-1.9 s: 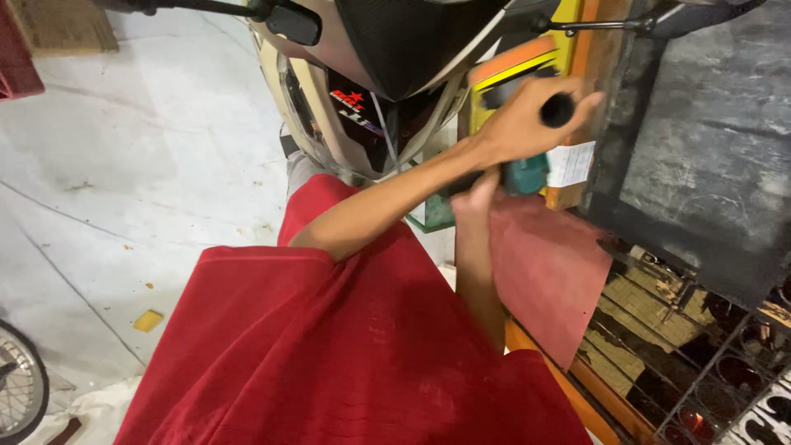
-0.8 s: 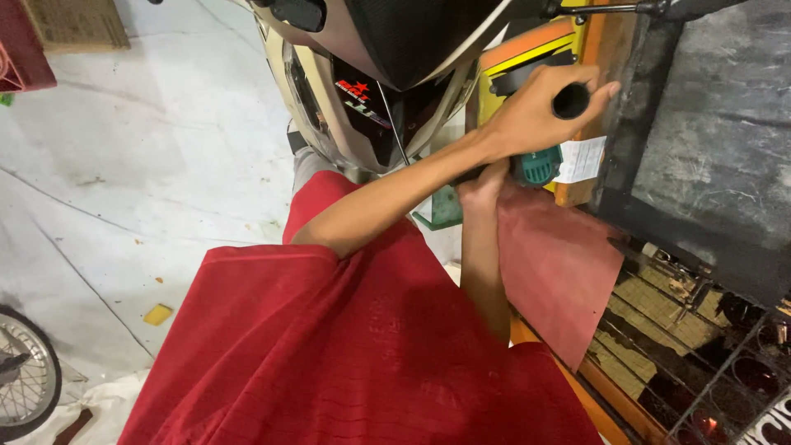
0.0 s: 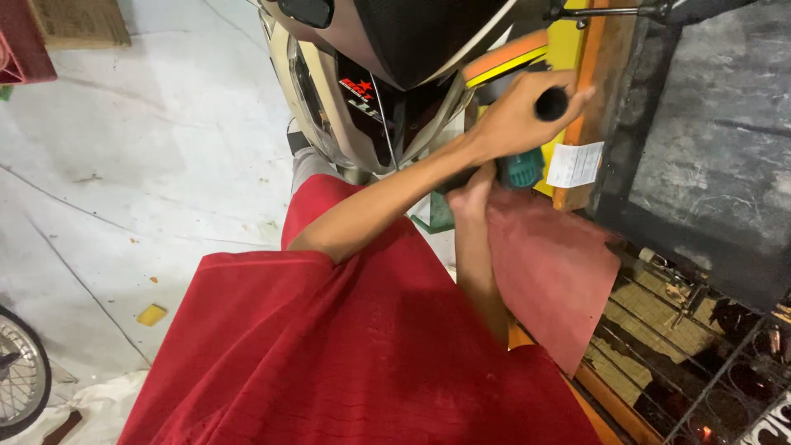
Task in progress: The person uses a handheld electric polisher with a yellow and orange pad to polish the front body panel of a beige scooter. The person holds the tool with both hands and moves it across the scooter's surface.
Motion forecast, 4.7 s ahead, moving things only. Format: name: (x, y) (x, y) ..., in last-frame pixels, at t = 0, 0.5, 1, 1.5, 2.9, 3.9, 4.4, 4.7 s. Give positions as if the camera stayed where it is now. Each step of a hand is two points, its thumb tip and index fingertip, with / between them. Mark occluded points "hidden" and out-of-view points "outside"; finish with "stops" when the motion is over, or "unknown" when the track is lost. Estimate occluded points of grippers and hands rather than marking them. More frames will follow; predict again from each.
teal electric polisher with orange pad: (514, 109) (530, 98) (532, 97) (493, 95) (508, 70) (472, 79) (471, 87) (468, 103)
left hand: (592, 95)/(557, 107) (605, 87)/(570, 94) (607, 102)/(576, 112) (560, 117)/(532, 125) (519, 60)/(493, 84) (503, 80)/(482, 98) (475, 96)/(450, 116) (460, 99)/(442, 120)
right hand: (490, 143)/(473, 130) (501, 141)/(488, 127) (480, 160)/(464, 154) (483, 144)/(467, 147) (512, 133)/(498, 117) (448, 143)/(446, 118) (444, 141)/(444, 117) (443, 152)/(442, 138)

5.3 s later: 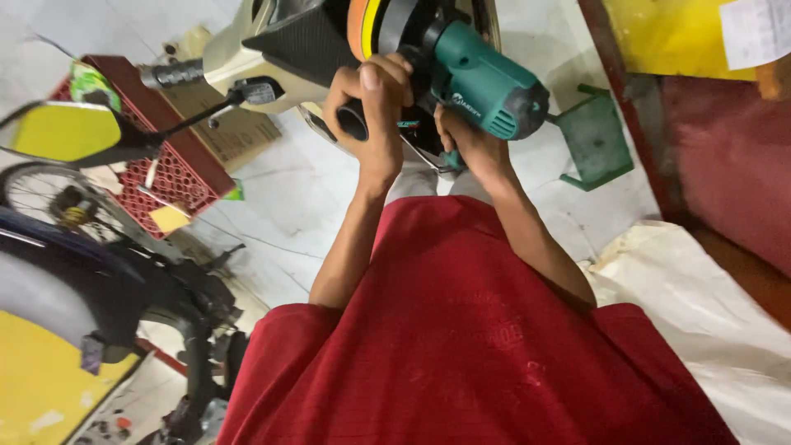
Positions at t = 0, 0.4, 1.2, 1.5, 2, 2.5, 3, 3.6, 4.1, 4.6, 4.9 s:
teal electric polisher with orange pad: (442, 59) (400, 98) (415, 97) (413, 25) (425, 102) (421, 59) (400, 97) (420, 143) (435, 182) (431, 182) (410, 162)
left hand: (368, 79)/(377, 105) (324, 130)/(338, 150) (335, 123)/(345, 144) (320, 46)/(332, 79) (361, 111)/(368, 135) (325, 104)/(344, 110) (378, 146)/(370, 126) (404, 140)/(381, 150) (401, 184)/(394, 198) (397, 185)/(391, 196) (375, 162)/(368, 158)
right hand: (440, 113)/(445, 130) (409, 150)/(410, 145) (413, 150)/(414, 141) (408, 94)/(412, 92) (419, 150)/(425, 162) (432, 129)/(429, 111) (435, 174)/(447, 108) (472, 165)/(461, 130) (469, 184)/(460, 162) (467, 184)/(459, 169) (445, 175)/(438, 143)

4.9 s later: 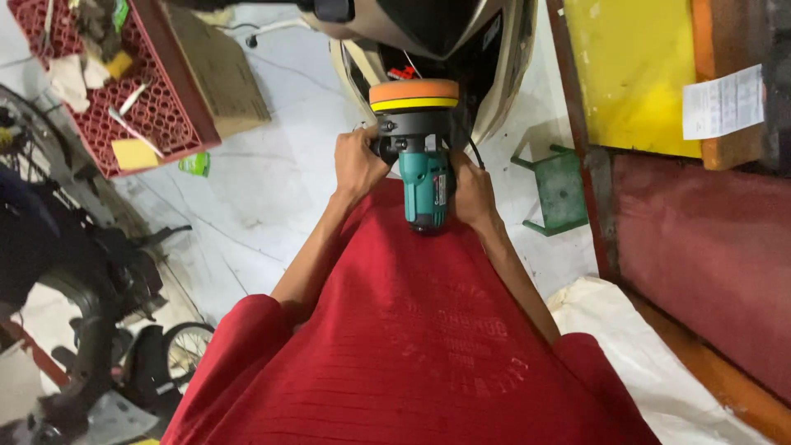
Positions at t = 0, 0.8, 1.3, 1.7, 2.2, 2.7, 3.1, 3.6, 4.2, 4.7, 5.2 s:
teal electric polisher with orange pad: (420, 153) (446, 108) (443, 86) (436, 64) (431, 87) (426, 88) (421, 69) (416, 61) (423, 78) (411, 71) (395, 51)
left hand: (394, 141)/(388, 137) (415, 108)/(418, 98) (419, 102)/(418, 97) (426, 88)/(416, 79) (426, 106)/(415, 101) (425, 105)/(413, 106) (420, 85)/(410, 89) (412, 75)/(403, 77) (422, 97)/(408, 99) (411, 90)/(399, 87) (398, 63)/(390, 58)
right hand: (444, 177)/(447, 148) (417, 150)/(445, 137) (422, 135)/(447, 121) (420, 118)/(447, 99) (410, 136)/(441, 120) (410, 143)/(446, 121) (403, 129)/(441, 100) (390, 130)/(433, 87) (407, 134)/(441, 112) (390, 133)/(423, 93) (378, 114)/(410, 78)

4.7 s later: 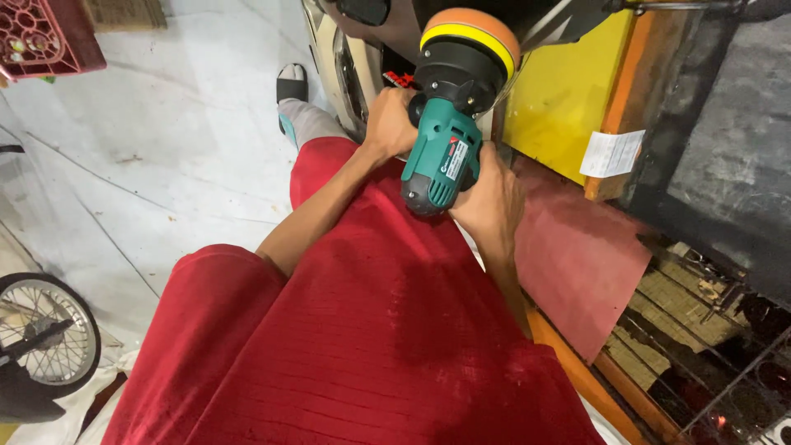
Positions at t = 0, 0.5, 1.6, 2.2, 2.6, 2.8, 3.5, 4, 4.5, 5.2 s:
teal electric polisher with orange pad: (454, 109) (455, 95) (447, 107) (448, 110) (458, 109) (464, 104) (457, 110) (431, 112) (444, 106) (454, 92)
left hand: (441, 120)/(421, 107) (445, 99)/(430, 84) (438, 121)/(418, 109) (438, 120)/(418, 108) (446, 117)/(429, 104) (451, 113)/(432, 102) (442, 118)/(426, 106) (422, 117)/(405, 117) (433, 110)/(414, 107) (442, 95)/(425, 88)
right hand: (434, 176)/(471, 144) (437, 164)/(475, 136) (428, 170)/(466, 151) (433, 170)/(470, 147) (438, 173)/(477, 154) (438, 172)/(482, 150) (436, 168)/(470, 153) (429, 172)/(459, 155) (429, 167)/(472, 149) (442, 162)/(478, 142)

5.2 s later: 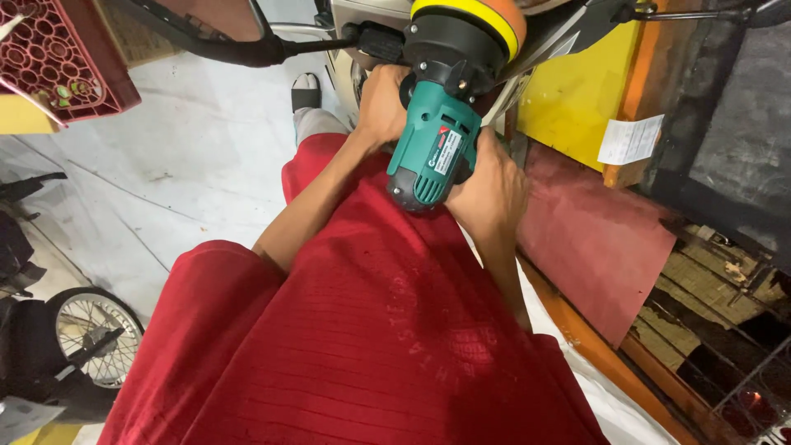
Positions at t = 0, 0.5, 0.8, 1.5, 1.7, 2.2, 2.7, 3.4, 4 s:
teal electric polisher with orange pad: (447, 91) (446, 108) (439, 111) (437, 108) (443, 108) (444, 101) (445, 112) (433, 111) (433, 104)
left hand: (436, 95)/(419, 89) (436, 120)/(417, 112) (429, 122)/(409, 117) (428, 117)/(411, 112) (429, 114)/(413, 108) (433, 102)/(410, 100) (433, 120)/(415, 113) (421, 123)/(403, 116) (422, 108)/(403, 102)
right hand: (439, 163)/(474, 140) (433, 172)/(466, 151) (431, 173)/(460, 154) (425, 174)/(461, 140) (434, 170)/(467, 147) (430, 166)/(468, 139) (429, 173)/(460, 152) (427, 172)/(456, 150) (431, 168)/(460, 144)

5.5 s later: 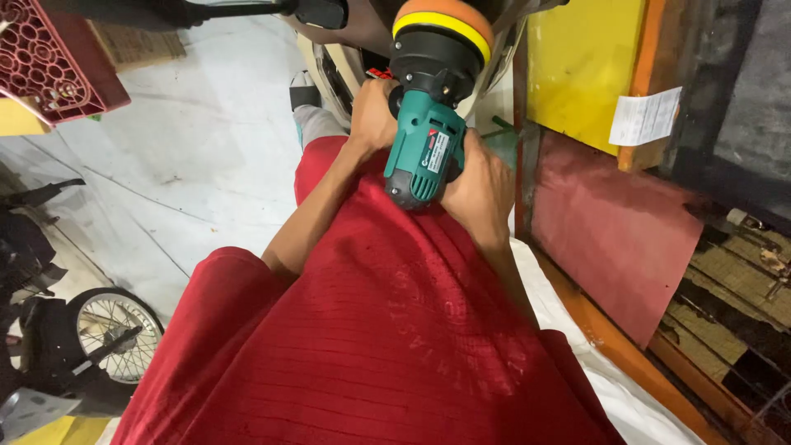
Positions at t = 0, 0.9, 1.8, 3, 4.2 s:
left hand: (422, 106)/(403, 100) (427, 97)/(405, 90) (417, 105)/(400, 100) (416, 91)/(392, 90) (419, 100)/(401, 95)

